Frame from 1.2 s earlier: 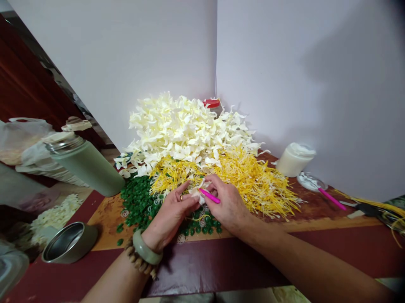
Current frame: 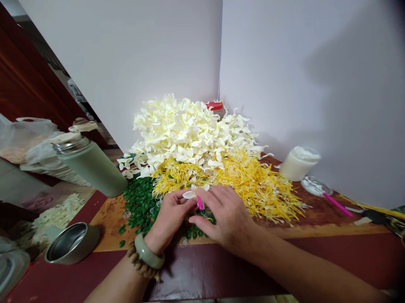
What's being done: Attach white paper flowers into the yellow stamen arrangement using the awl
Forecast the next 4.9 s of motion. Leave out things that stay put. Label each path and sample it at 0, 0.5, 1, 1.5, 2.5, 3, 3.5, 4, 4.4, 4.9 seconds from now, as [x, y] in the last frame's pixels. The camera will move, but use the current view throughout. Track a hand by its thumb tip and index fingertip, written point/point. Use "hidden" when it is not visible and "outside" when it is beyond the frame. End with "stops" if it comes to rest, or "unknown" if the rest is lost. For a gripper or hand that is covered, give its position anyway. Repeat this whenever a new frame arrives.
pink awl: [200, 203] [199, 196] [224, 183] [256, 165] [329, 134] [281, 149] [269, 152] [260, 157] [264, 154] [247, 163]
small white paper flower: [195, 193] [193, 198] [197, 199] [239, 161] [309, 125] [264, 148] [250, 154] [241, 157] [245, 157] [227, 166]
white paper flower: hidden hidden hidden hidden hidden hidden hidden hidden [192, 164] [187, 176]
left hand: [204, 197]/[204, 199] [208, 202]/[209, 193] [213, 207]/[213, 191] [219, 173]/[215, 169] [244, 129]/[240, 131] [199, 171]/[191, 151] [167, 179]/[163, 174] [189, 159]/[186, 160] [187, 157]/[184, 158] [184, 172]/[187, 170]
right hand: [195, 214]/[195, 195] [199, 209]/[194, 204] [203, 206]/[198, 204] [254, 163]/[243, 162] [321, 130]/[313, 125] [275, 146]/[266, 142] [260, 150]/[254, 150] [251, 154]/[245, 155] [254, 153]/[249, 154] [238, 163]/[233, 165]

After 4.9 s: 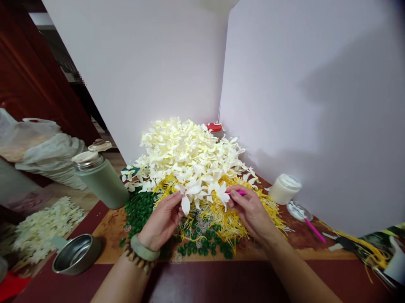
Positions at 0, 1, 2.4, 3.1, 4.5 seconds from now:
pink awl: [238, 193] [226, 204] [223, 207] [219, 213] [217, 214]
small white paper flower: [222, 194] [210, 203] [207, 208] [204, 210] [201, 211]
left hand: [185, 194]/[188, 191] [189, 198]/[188, 194] [188, 204]/[188, 194] [187, 201]/[186, 196] [188, 200]/[187, 195]
right hand: [231, 192]/[227, 192] [218, 204]/[211, 201] [215, 207]/[209, 205] [213, 212]/[204, 208] [211, 213]/[202, 209]

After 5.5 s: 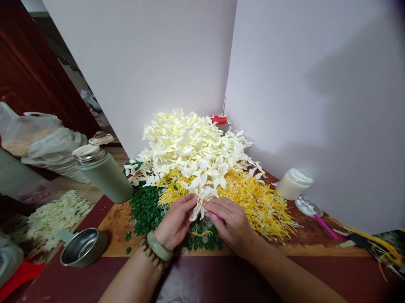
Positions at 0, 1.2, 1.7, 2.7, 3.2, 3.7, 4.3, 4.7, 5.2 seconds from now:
pink awl: [216, 216] [236, 205] [237, 203] [229, 211] hidden hidden [221, 213] hidden hidden
white paper flower: [198, 206] [221, 201] [221, 202] [214, 211] [213, 215] [208, 218] [211, 210] [213, 216] [213, 215]
left hand: [201, 199]/[201, 196] [195, 220]/[194, 221] [190, 254]/[189, 253] [189, 207]/[191, 208] [189, 210]/[189, 207] [197, 211]/[193, 205] [205, 200]/[213, 198] [211, 208]/[220, 211] [215, 212]/[220, 209]
right hand: [210, 213]/[202, 208] [227, 205]/[224, 207] [228, 204]/[225, 206] [223, 212]/[218, 216] [223, 212]/[215, 216] [219, 221]/[210, 224] [219, 211]/[208, 196] [218, 216]/[204, 205] [218, 212]/[205, 206]

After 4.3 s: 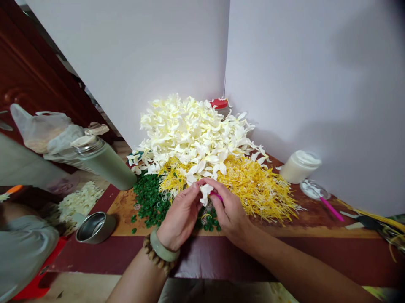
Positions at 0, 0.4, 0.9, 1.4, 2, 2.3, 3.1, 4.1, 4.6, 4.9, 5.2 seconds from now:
pink awl: [216, 196] hidden hidden hidden [226, 190] hidden hidden [215, 194] [217, 193] [217, 192] [219, 195]
white paper flower: [206, 194] [208, 200] [208, 199] [222, 177] [215, 189] [212, 191] [206, 191] hidden hidden hidden hidden
white paper flower: hidden hidden [193, 175] [196, 172] [191, 177] [192, 178] [202, 189] [205, 190] [206, 190] [204, 192] [208, 192]
left hand: [199, 184]/[208, 182] [206, 192]/[215, 195] [210, 196]/[216, 193] [192, 178]/[188, 173] [189, 180]/[190, 175] [191, 181]/[193, 175] [202, 188]/[204, 178] [203, 188]/[206, 183] [197, 181]/[205, 185] [198, 182]/[206, 186] [206, 188]/[208, 187]
right hand: [214, 195]/[202, 181] [213, 199]/[199, 189] [214, 196]/[201, 191] [229, 180]/[219, 172] [222, 188]/[208, 182] [219, 190]/[205, 184] [214, 193]/[203, 183] [212, 193]/[207, 175] [213, 192]/[206, 173] [213, 192]/[203, 181] [213, 193]/[206, 179]

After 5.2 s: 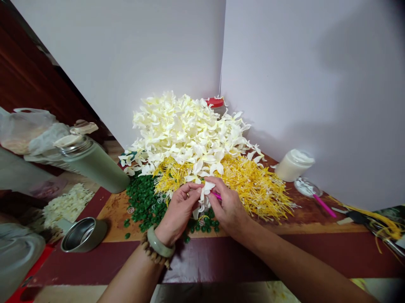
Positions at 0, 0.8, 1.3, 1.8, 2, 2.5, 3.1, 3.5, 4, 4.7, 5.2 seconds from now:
pink awl: [216, 195] [195, 186] [205, 192] [208, 185] [209, 185] [206, 190] [207, 191] [205, 192] [207, 190] stops
white paper flower: [205, 193] [192, 185] [197, 189] [199, 182] [199, 184] [196, 187] [195, 188] [195, 189] [198, 186] stops
left hand: [203, 188]/[205, 188] [191, 183]/[195, 177] [197, 186]/[199, 183] [193, 187]/[176, 162] [192, 187]/[184, 167] [193, 188]/[193, 181] [189, 187]/[192, 182] [190, 186]/[192, 187] [194, 196]/[194, 178] [186, 183]/[192, 187] [183, 181]/[191, 185]
right hand: [211, 193]/[203, 180] [215, 193]/[211, 180] [209, 198]/[201, 194] [212, 188]/[205, 189] [211, 188]/[207, 194] [208, 191]/[204, 199] [208, 190]/[210, 205] [207, 189]/[209, 207] [208, 188]/[211, 205] stops

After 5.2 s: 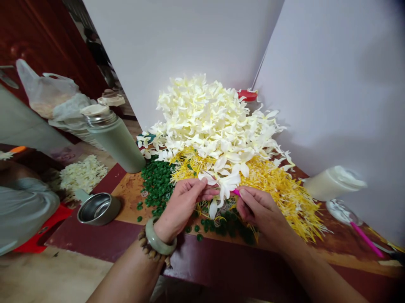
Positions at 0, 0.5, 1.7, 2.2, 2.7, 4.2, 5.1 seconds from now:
pink awl: [237, 193] [237, 194] [237, 209] hidden hidden hidden hidden
white paper flower: [228, 185] [228, 184] [229, 192] [229, 194] [237, 189] [229, 197] [228, 196]
white paper flower: [208, 178] [206, 179] [209, 180] [216, 181] [222, 184] [212, 176] [211, 179]
left hand: [211, 177]/[219, 184] [209, 179]/[217, 192] [215, 184]/[220, 192] [212, 184]/[214, 179] [222, 190]/[223, 185] [209, 181]/[205, 174] [212, 183]/[207, 172]
right hand: [236, 189]/[242, 212] [235, 189]/[243, 214] [234, 198]/[238, 211] [233, 199]/[238, 215] [241, 195]/[240, 204] [238, 201]/[245, 214] [238, 200]/[246, 213]

